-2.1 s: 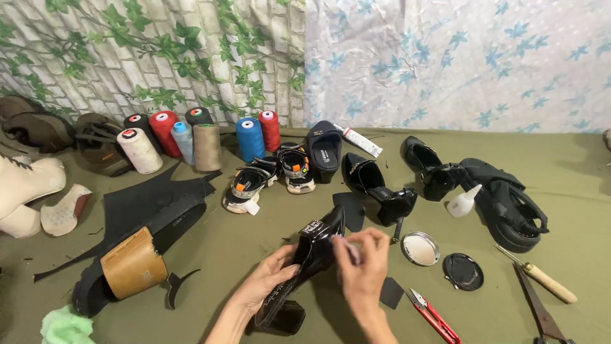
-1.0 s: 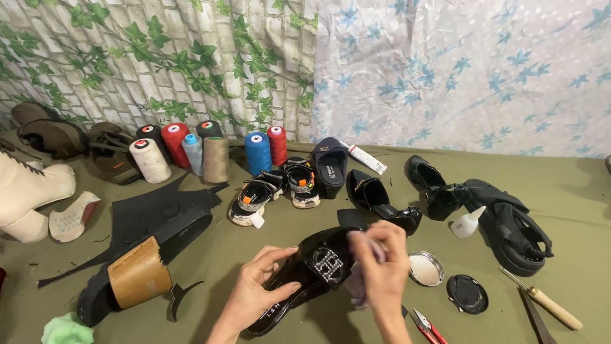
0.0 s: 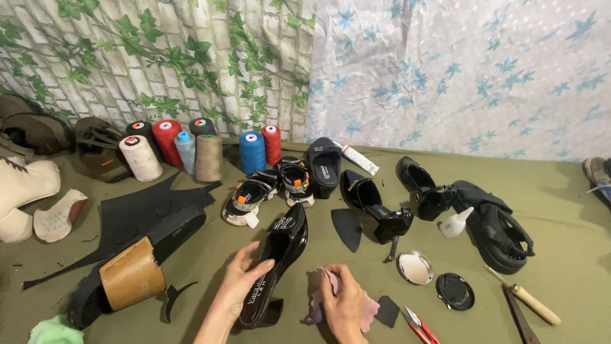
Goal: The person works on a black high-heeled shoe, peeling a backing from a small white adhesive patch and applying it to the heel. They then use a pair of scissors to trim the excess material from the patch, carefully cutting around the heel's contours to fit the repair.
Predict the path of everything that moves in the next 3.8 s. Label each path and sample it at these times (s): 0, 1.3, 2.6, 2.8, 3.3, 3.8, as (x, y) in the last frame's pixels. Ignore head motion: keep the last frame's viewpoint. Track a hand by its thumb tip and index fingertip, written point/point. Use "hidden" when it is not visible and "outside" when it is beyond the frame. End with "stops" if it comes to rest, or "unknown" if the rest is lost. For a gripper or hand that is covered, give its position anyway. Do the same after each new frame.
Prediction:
black patent block-heel mule with buckle: (274, 268) (295, 270) (302, 279) (298, 279) (299, 287) (315, 291)
pink and purple polishing cloth: (339, 301) (341, 299) outside stops
red thread snips: (420, 326) (420, 326) (422, 329) (422, 334) (436, 333) outside
left hand: (274, 263)/(259, 243) (285, 278)/(275, 261) (285, 282)/(281, 263) (285, 279)/(274, 266) (283, 297)/(317, 291) (292, 302)/(329, 284)
right hand: (324, 273)/(326, 275) (326, 270)/(328, 274) outside/(428, 324) outside/(428, 327) outside/(443, 328) outside/(329, 335)

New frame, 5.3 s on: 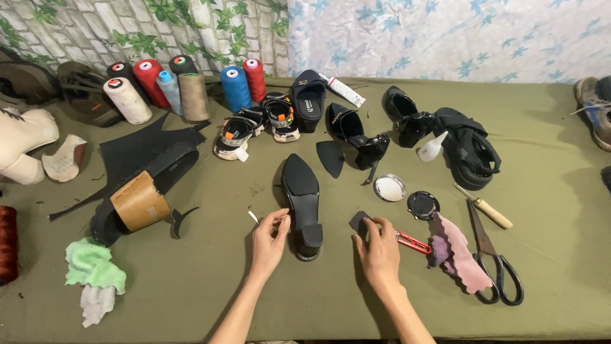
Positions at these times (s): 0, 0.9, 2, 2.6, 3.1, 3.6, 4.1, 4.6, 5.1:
small black adhesive heel patch: (360, 222) (322, 229) (302, 223) stops
left hand: (287, 219)/(289, 211) (314, 234)/(312, 212) (304, 228)/(299, 226) (299, 230)/(299, 230) (300, 234)/(299, 231) stops
right hand: (356, 236)/(367, 220) (340, 226)/(334, 228) (312, 231)/(308, 224) (310, 230)/(307, 230) (309, 233)/(306, 231) stops

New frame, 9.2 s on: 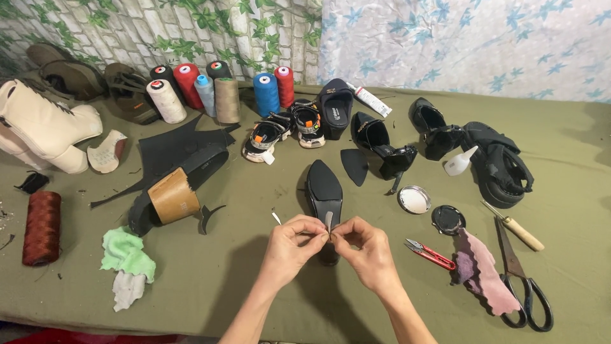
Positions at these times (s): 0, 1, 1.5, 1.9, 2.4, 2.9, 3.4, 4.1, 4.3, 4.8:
small black adhesive heel patch: (329, 221) (331, 223) (331, 217) (330, 217) (331, 219) (323, 224) (322, 223) (330, 237) (330, 240) (347, 223)
white backing paper: hidden hidden hidden hidden hidden (321, 224) (319, 222) (322, 239) (317, 244) (253, 221)
left hand: (325, 236)/(325, 237) (326, 237)/(323, 238) (326, 230)/(324, 234) (320, 225)/(320, 224) (319, 226)/(314, 227) (319, 229)/(311, 224) (324, 234)/(312, 225) (316, 243)/(315, 232) (308, 251)/(310, 238) (245, 232)/(251, 228)
right hand: (333, 238)/(334, 240) (333, 239)/(337, 244) (334, 233)/(335, 235) (348, 228)/(339, 223) (335, 235)/(331, 227) (333, 237)/(325, 230) (332, 238)/(325, 234) (338, 238)/(335, 239) (340, 240)/(338, 240) (365, 229)/(361, 229)

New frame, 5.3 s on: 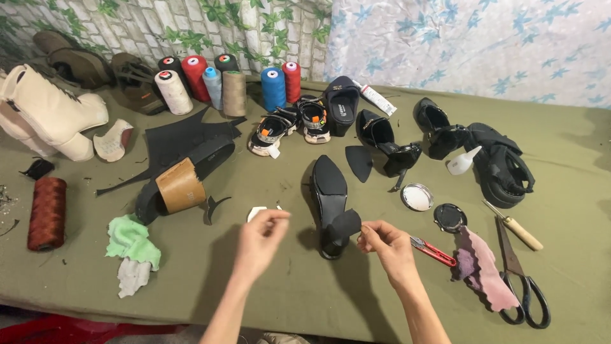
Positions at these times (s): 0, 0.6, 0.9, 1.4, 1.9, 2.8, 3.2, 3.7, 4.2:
left hand: (285, 223)/(290, 217) (345, 238)/(341, 234) (344, 232)/(338, 237) (340, 231)/(338, 236) (327, 230)/(323, 235) (332, 232)/(330, 235) (331, 234)/(328, 238) stops
right hand: (365, 228)/(359, 231) (364, 227)/(366, 239) (361, 231)/(367, 244) (357, 232)/(362, 245) (364, 223)/(365, 230) (360, 227)/(354, 235) stops

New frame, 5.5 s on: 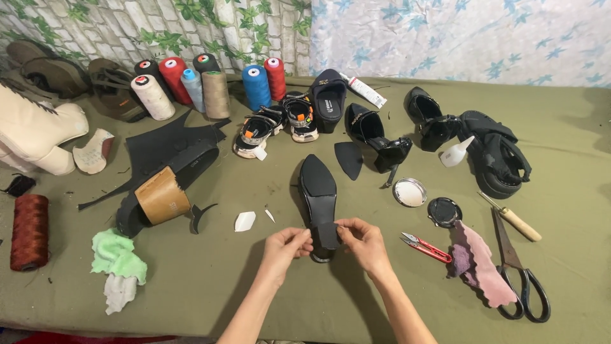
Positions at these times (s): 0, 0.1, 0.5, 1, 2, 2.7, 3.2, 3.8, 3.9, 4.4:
left hand: (308, 232)/(310, 237) (311, 230)/(308, 225) (320, 228)/(320, 225) (320, 228)/(319, 225) (321, 231)/(322, 226) (322, 230)/(322, 225) (322, 230)/(322, 224) (322, 230)/(317, 219) (319, 229)/(307, 219) (325, 243)/(317, 227)
right hand: (341, 228)/(334, 227) (339, 231)/(335, 227) (339, 228)/(336, 226) (341, 228)/(338, 227) (341, 229)/(339, 228) (343, 229)/(340, 227) (341, 229)/(339, 226) (340, 229)/(346, 218) (340, 228)/(353, 211) (331, 245)/(331, 227)

